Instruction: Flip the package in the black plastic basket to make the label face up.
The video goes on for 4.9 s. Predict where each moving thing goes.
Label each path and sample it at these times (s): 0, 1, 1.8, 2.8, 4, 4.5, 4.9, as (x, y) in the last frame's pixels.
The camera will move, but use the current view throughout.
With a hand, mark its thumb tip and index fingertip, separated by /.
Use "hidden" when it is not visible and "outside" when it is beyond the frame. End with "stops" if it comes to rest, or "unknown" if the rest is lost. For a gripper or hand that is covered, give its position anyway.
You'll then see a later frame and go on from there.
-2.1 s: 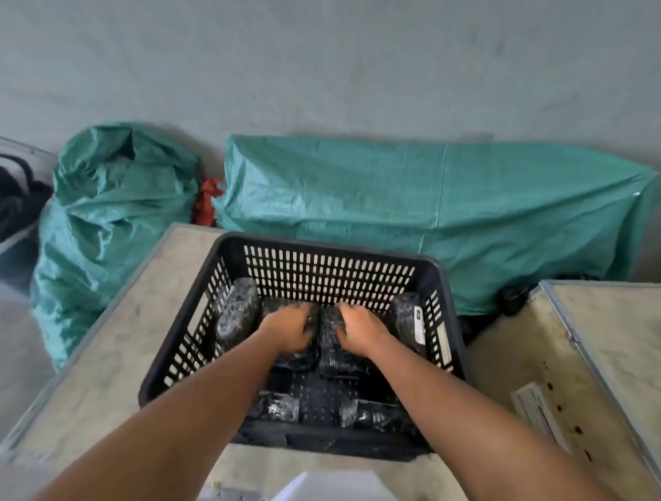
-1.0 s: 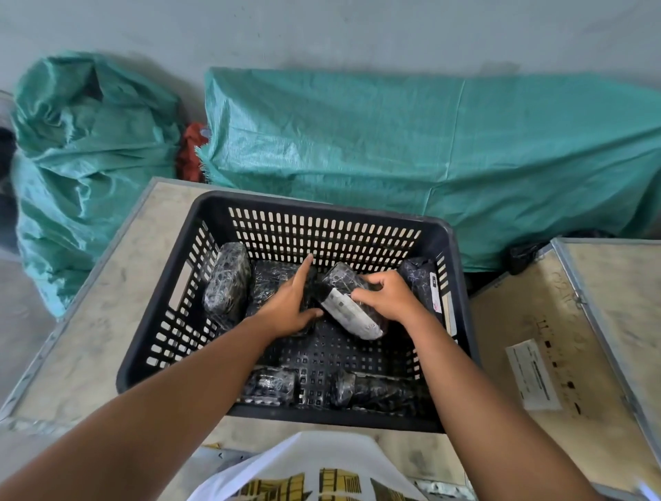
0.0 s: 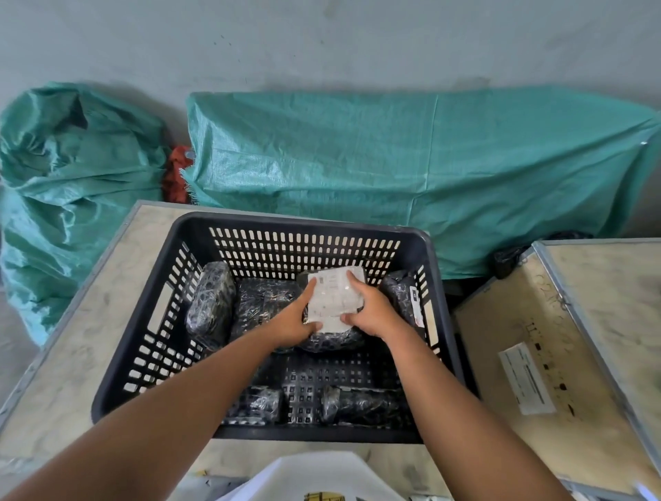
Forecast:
black package with red-marked shipping label: (403, 300) (380, 314) (383, 296) (339, 282) (337, 309) (341, 314) (341, 314)
black wrapped package with white label: (364, 406) (364, 406) (364, 406) (364, 406) (364, 406) (364, 406) (360, 390)
left hand: (321, 327)/(313, 276) (320, 356)/(328, 322) (341, 315)/(345, 294) (300, 268)/(316, 235) (320, 316)/(321, 277) (336, 382)/(346, 345) (336, 404)/(353, 352)
right hand: (343, 323)/(349, 272) (366, 293)/(368, 273) (384, 288)/(399, 259) (351, 303)/(365, 241) (347, 322)/(366, 277) (375, 396)/(362, 344) (375, 382)/(367, 357)

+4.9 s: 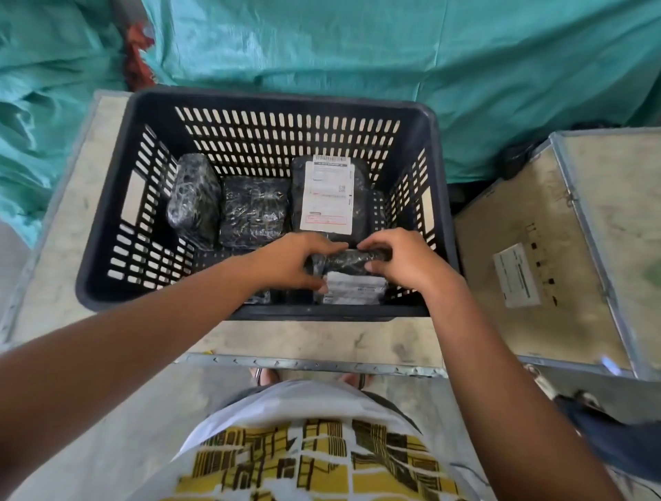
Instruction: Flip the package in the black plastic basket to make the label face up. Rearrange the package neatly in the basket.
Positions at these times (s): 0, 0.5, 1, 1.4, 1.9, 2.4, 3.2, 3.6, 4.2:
black wrapped package with white label: (351, 276) (337, 253) (339, 190) (334, 177) (331, 188) stops
black wrapped package with white label: (255, 212) (255, 212) (255, 212) (255, 212) (255, 212) (255, 212) (251, 210) (244, 207) (226, 203)
black wrapped package with white label: (194, 199) (194, 199) (194, 199) (194, 199) (194, 199) (194, 199) (172, 201) (171, 200) (180, 201)
left hand: (327, 289)/(345, 242) (315, 246)/(327, 217) (293, 143)/(299, 108) (317, 198)/(310, 144) (319, 202)/(303, 153) (309, 190)/(299, 142) (138, 190)/(138, 156) stops
right hand: (366, 269)/(359, 247) (363, 240)/(358, 214) (363, 209)/(371, 162) (351, 180)/(353, 140) (346, 192)/(355, 151) (349, 184)/(359, 153) (251, 258)/(240, 205) (251, 240)/(229, 203) (235, 186)/(212, 156)

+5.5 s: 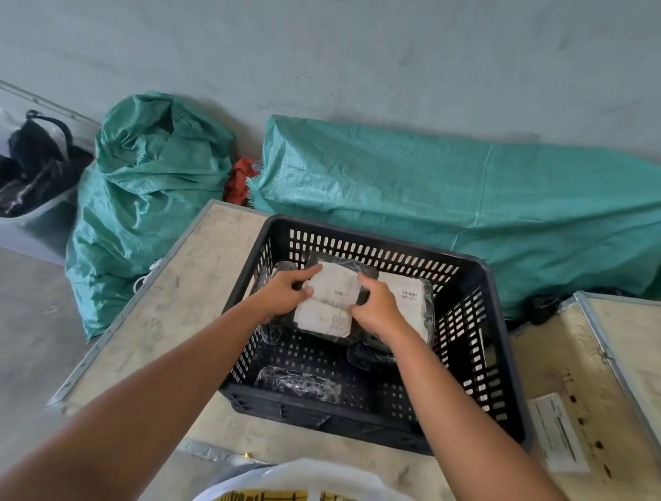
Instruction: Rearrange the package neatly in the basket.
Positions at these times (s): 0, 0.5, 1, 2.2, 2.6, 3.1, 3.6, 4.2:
black wrapped package with white label: (332, 300) (324, 304) (325, 313) (318, 332) stops
black wrapped package with white label: (271, 300) (271, 300) (271, 300) (272, 299) (277, 301) (312, 303) (363, 301) (332, 286)
left hand: (313, 290)/(320, 265) (308, 311)/(314, 277) (296, 329)/(315, 299) (253, 298)/(262, 272) (247, 298)/(260, 270) (261, 273)/(272, 249) (328, 294)/(341, 276) (313, 286)/(322, 263)
right hand: (345, 309)/(354, 275) (332, 320)/(342, 284) (337, 316)/(339, 299) (262, 313)/(269, 284) (274, 306)/(280, 286) (333, 284)/(323, 266) (405, 259)/(386, 246) (329, 307)/(347, 267)

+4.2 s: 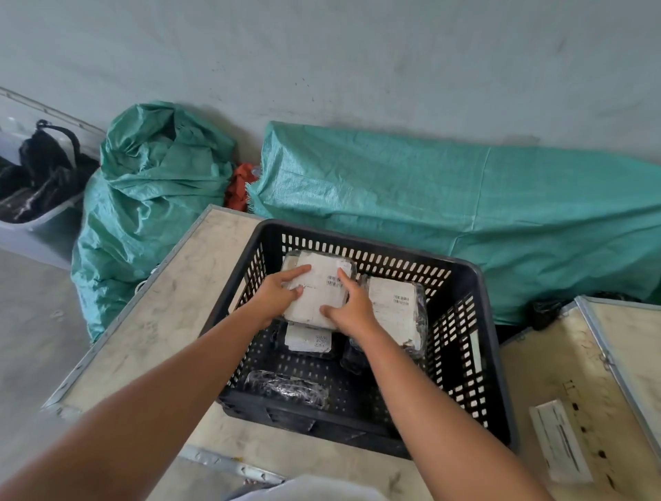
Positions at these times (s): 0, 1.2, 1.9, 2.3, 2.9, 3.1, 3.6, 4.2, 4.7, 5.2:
black wrapped package with white label: (317, 289) (314, 309) (309, 333) stops
black wrapped package with white label: (288, 390) (288, 390) (293, 391) (295, 373) (314, 336) (327, 307) (318, 273) (320, 293) (325, 297) (325, 297)
left hand: (303, 290)/(312, 267) (307, 295)/(307, 261) (274, 395)/(294, 371) (264, 379)/(301, 337) (295, 331)/(303, 278) (300, 330)/(313, 279) (286, 289)/(296, 241) (293, 302)/(311, 269) (295, 306)/(310, 276) (301, 302)/(313, 280)
right hand: (319, 311)/(338, 271) (328, 309)/(338, 284) (309, 404)/(301, 382) (316, 386)/(305, 367) (349, 314)/(338, 304) (366, 281)/(355, 271) (333, 309)/(346, 249) (318, 328)/(341, 284) stops

